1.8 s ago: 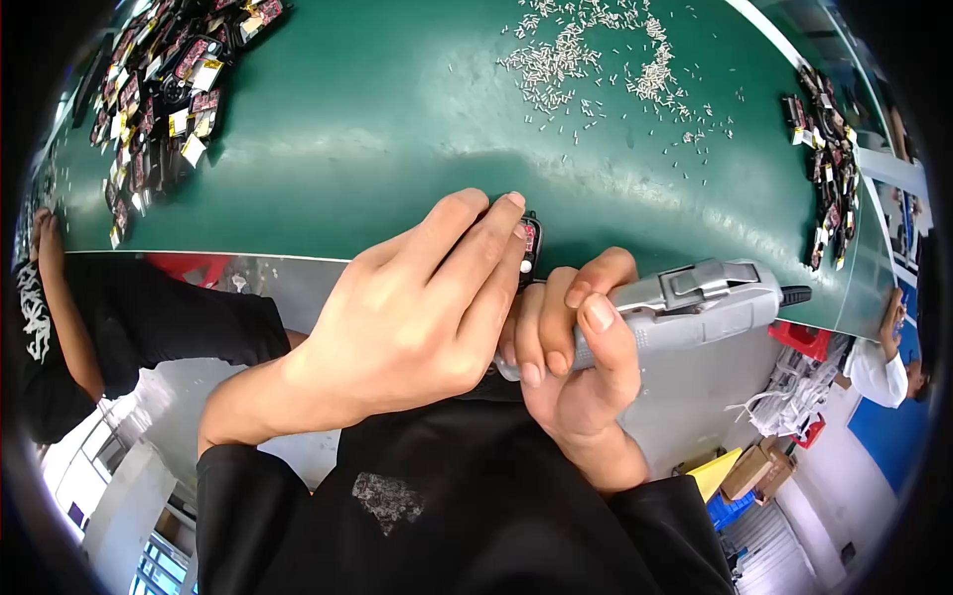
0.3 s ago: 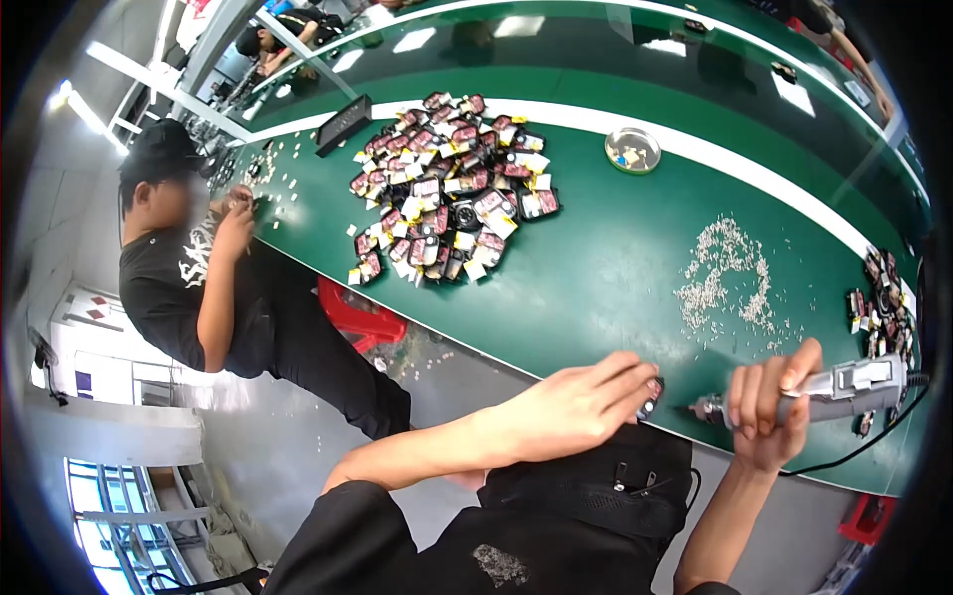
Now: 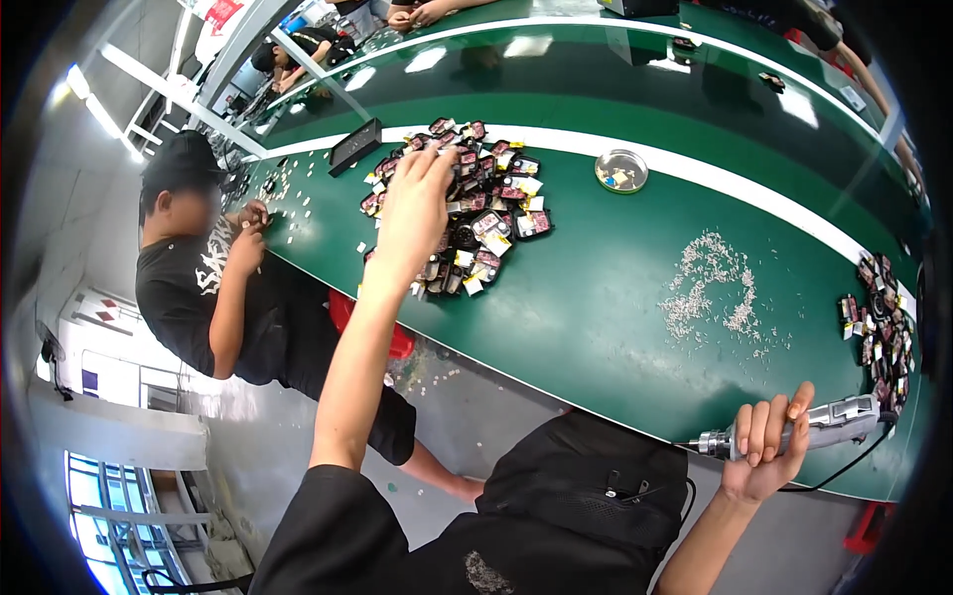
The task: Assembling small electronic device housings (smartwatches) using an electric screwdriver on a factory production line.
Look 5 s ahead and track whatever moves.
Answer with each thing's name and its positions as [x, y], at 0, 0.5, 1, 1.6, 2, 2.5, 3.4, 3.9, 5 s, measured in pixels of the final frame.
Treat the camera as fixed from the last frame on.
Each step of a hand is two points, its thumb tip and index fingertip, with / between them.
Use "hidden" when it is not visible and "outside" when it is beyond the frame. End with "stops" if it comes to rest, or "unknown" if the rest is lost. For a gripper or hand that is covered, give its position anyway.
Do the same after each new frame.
silver electric screwdriver: [797, 430] [779, 434] [779, 437] [774, 454] [778, 447] [779, 448] [828, 504] [829, 518] [824, 506]
black smartwatch housing: hidden hidden hidden hidden hidden hidden [863, 267] [863, 267] [832, 267]
left hand: [445, 178]/[450, 150] [611, 305]/[626, 290] [621, 332]/[618, 336] [656, 415]/[650, 434] [662, 420]/[659, 446] [671, 427]/[663, 445] [824, 309]/[834, 300] [840, 301]/[847, 298] [820, 278]/[833, 258]
right hand: [809, 412]/[795, 411] [792, 418]/[778, 422] [796, 419]/[784, 422] [847, 436]/[833, 436] [839, 426]/[824, 424] [834, 426]/[818, 425] [840, 489]/[831, 490] [839, 504]/[831, 506] [834, 495]/[826, 498]

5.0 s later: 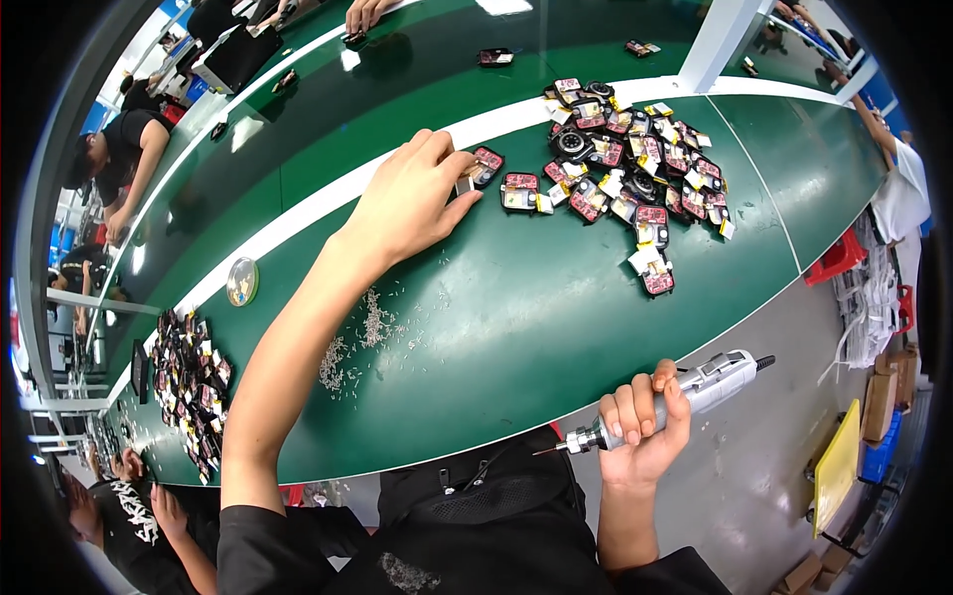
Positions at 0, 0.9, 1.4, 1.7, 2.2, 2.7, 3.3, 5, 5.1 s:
silver electric screwdriver: [670, 399] [673, 404] [669, 408] [633, 420] [613, 428] [659, 369] [628, 360] [549, 377] [553, 382]
black smartwatch housing: [478, 170] [482, 154] [491, 196] [535, 328] [557, 392] [558, 393] [561, 390] hidden hidden
left hand: [471, 194]/[474, 160] [475, 146]/[470, 133] [478, 189]/[487, 173] [520, 336]/[531, 311] [526, 407]/[546, 377] [518, 407]/[539, 378] [522, 406]/[544, 376] [307, 353]/[301, 348] [307, 352]/[299, 351]
right hand: [675, 378]/[664, 390] [679, 381]/[667, 391] [671, 388]/[662, 395] [630, 403]/[620, 412] [583, 420]/[577, 421] [743, 332]/[686, 342] [682, 317]/[645, 342] [556, 348]/[544, 356] [556, 354]/[548, 363]

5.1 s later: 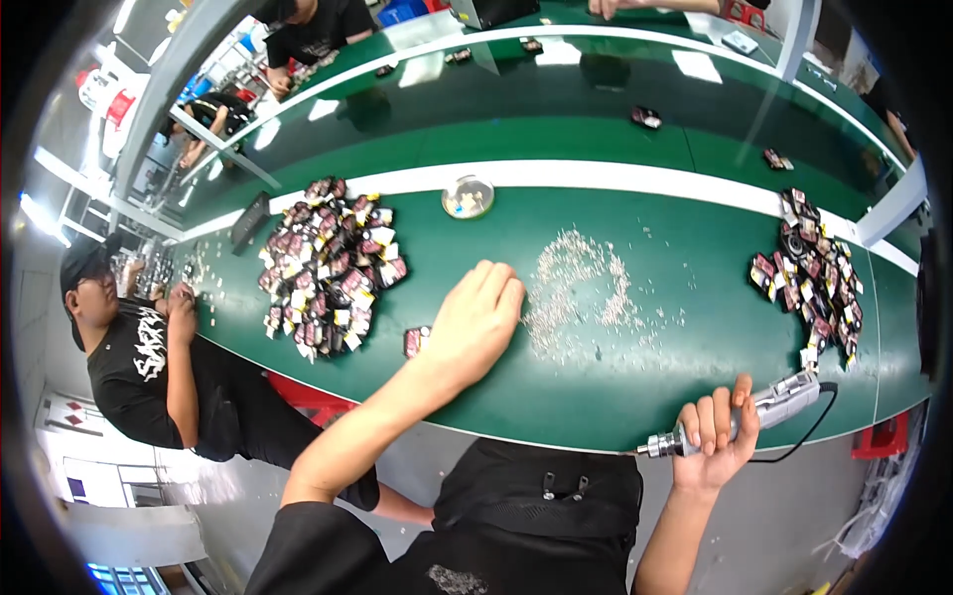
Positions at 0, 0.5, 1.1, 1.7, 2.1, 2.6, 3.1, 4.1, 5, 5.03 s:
silver electric screwdriver: [740, 416] [734, 418] [719, 446] [710, 440] [709, 444] [724, 425] [743, 419] [741, 475] [737, 460] [745, 460]
black smartwatch housing: [645, 118] [645, 118] [645, 118] [645, 118] [645, 118] [645, 118] [645, 118] [631, 408] [649, 446] [649, 448]
left hand: [512, 298]/[511, 294] [510, 289]/[503, 289] [563, 416]/[561, 432] [578, 421]/[579, 447] [596, 422]/[586, 446] [590, 397]/[595, 403] [534, 142]/[524, 137] [667, 414]/[707, 396] [654, 440]/[690, 416] [653, 440]/[689, 416]
right hand: [754, 395]/[742, 401] [748, 395]/[736, 401] [787, 412]/[769, 414] [775, 416]/[758, 415] [771, 423]/[755, 424] [781, 398]/[764, 396] [761, 393]/[749, 400] [742, 461]/[726, 467] [729, 455]/[722, 454] [743, 457]/[734, 456]

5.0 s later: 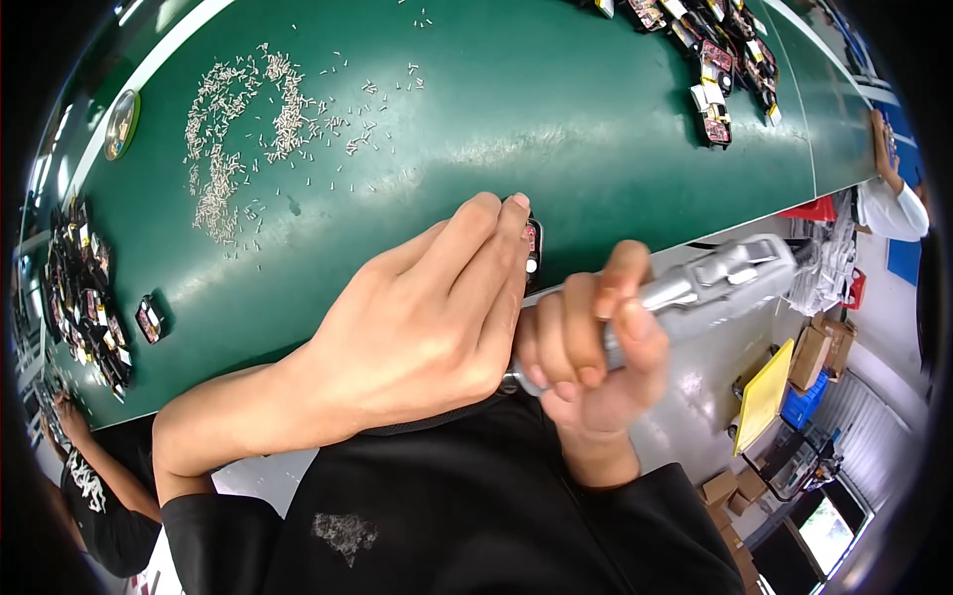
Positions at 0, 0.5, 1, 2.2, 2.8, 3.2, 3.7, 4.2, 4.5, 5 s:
silver electric screwdriver: [652, 312] [725, 225] [729, 246] [721, 258] [721, 253] [713, 227] stops
left hand: [468, 293]/[511, 236] [455, 300]/[504, 237] [469, 300]/[508, 239] [491, 269]/[514, 238] [496, 297]/[518, 241] [487, 295]/[512, 234] unknown
right hand: [645, 308]/[626, 304] [855, 210]/[791, 175] [871, 241]/[820, 213] [859, 240]/[813, 225] [851, 222]/[808, 208] [850, 205]/[796, 185] stops

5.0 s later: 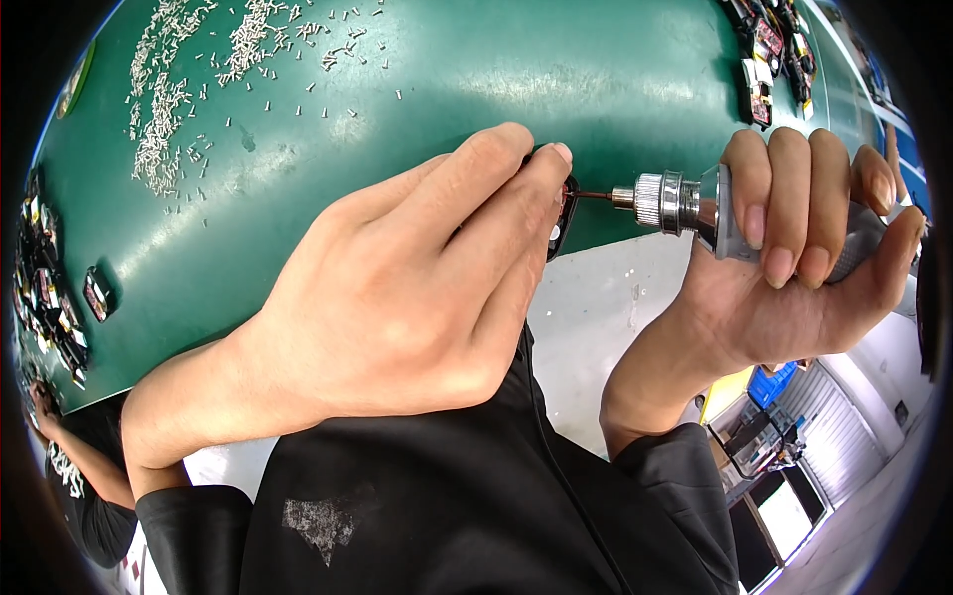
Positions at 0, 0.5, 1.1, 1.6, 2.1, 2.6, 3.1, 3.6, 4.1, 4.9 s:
silver electric screwdriver: [785, 216] [781, 208] [836, 228] [811, 254] [688, 169] [685, 177] [666, 162] [676, 184] [678, 286] [503, 450]
black smartwatch housing: [98, 293] [98, 293] [98, 293] [98, 293] [98, 293] [35, 353] hidden hidden hidden hidden
black smartwatch housing: [561, 217] [557, 207] [551, 196] [56, 210] hidden hidden hidden hidden hidden hidden
right hand: [915, 251]/[883, 213] [913, 234]/[879, 194] unknown

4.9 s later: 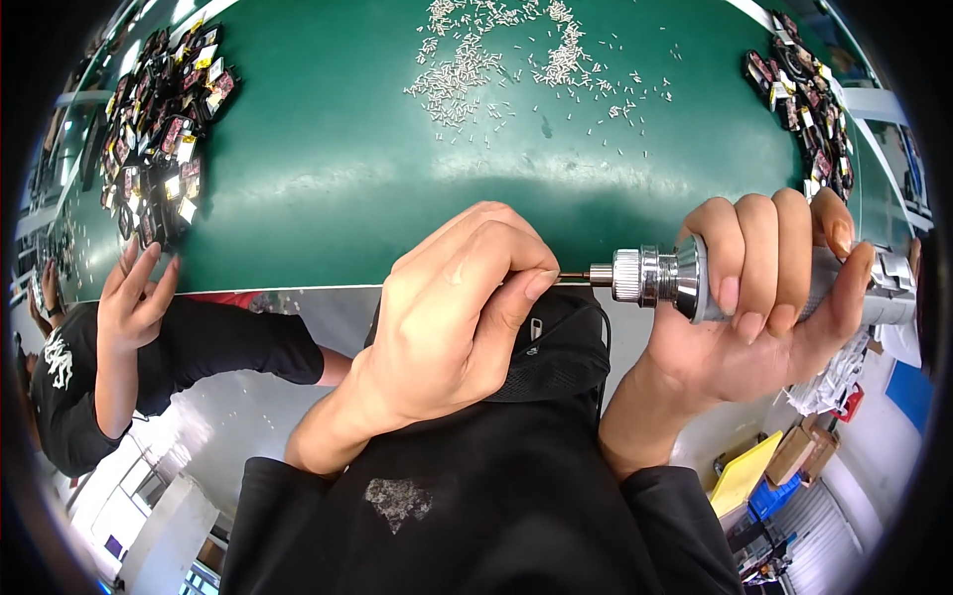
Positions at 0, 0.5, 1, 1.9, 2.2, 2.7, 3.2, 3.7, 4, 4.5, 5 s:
silver electric screwdriver: [767, 280] [744, 227] [733, 229] [558, 295] [571, 292] [611, 193] [530, 173] [754, 215] [738, 245] [736, 245] hidden
black smartwatch housing: hidden hidden outside [430, 230] [448, 244] [459, 253] [460, 247] [335, 209] hidden hidden hidden
left hand: [544, 269]/[537, 272] outside outside [416, 239]/[430, 204] [434, 282]/[442, 234] [430, 292]/[441, 241] [429, 290]/[439, 239] [348, 248]/[343, 187] [103, 141]/[90, 117] [401, 42]/[412, 14] [383, 66]/[369, 60]
right hand: [876, 258]/[846, 255] [786, 196]/[767, 195] [758, 198]/[741, 203] [525, 273]/[515, 270] [537, 274]/[528, 270] [788, 99]/[657, 99] [664, 36]/[546, 114] [791, 195]/[745, 168] [760, 207]/[735, 211] [760, 220]/[736, 225] unknown

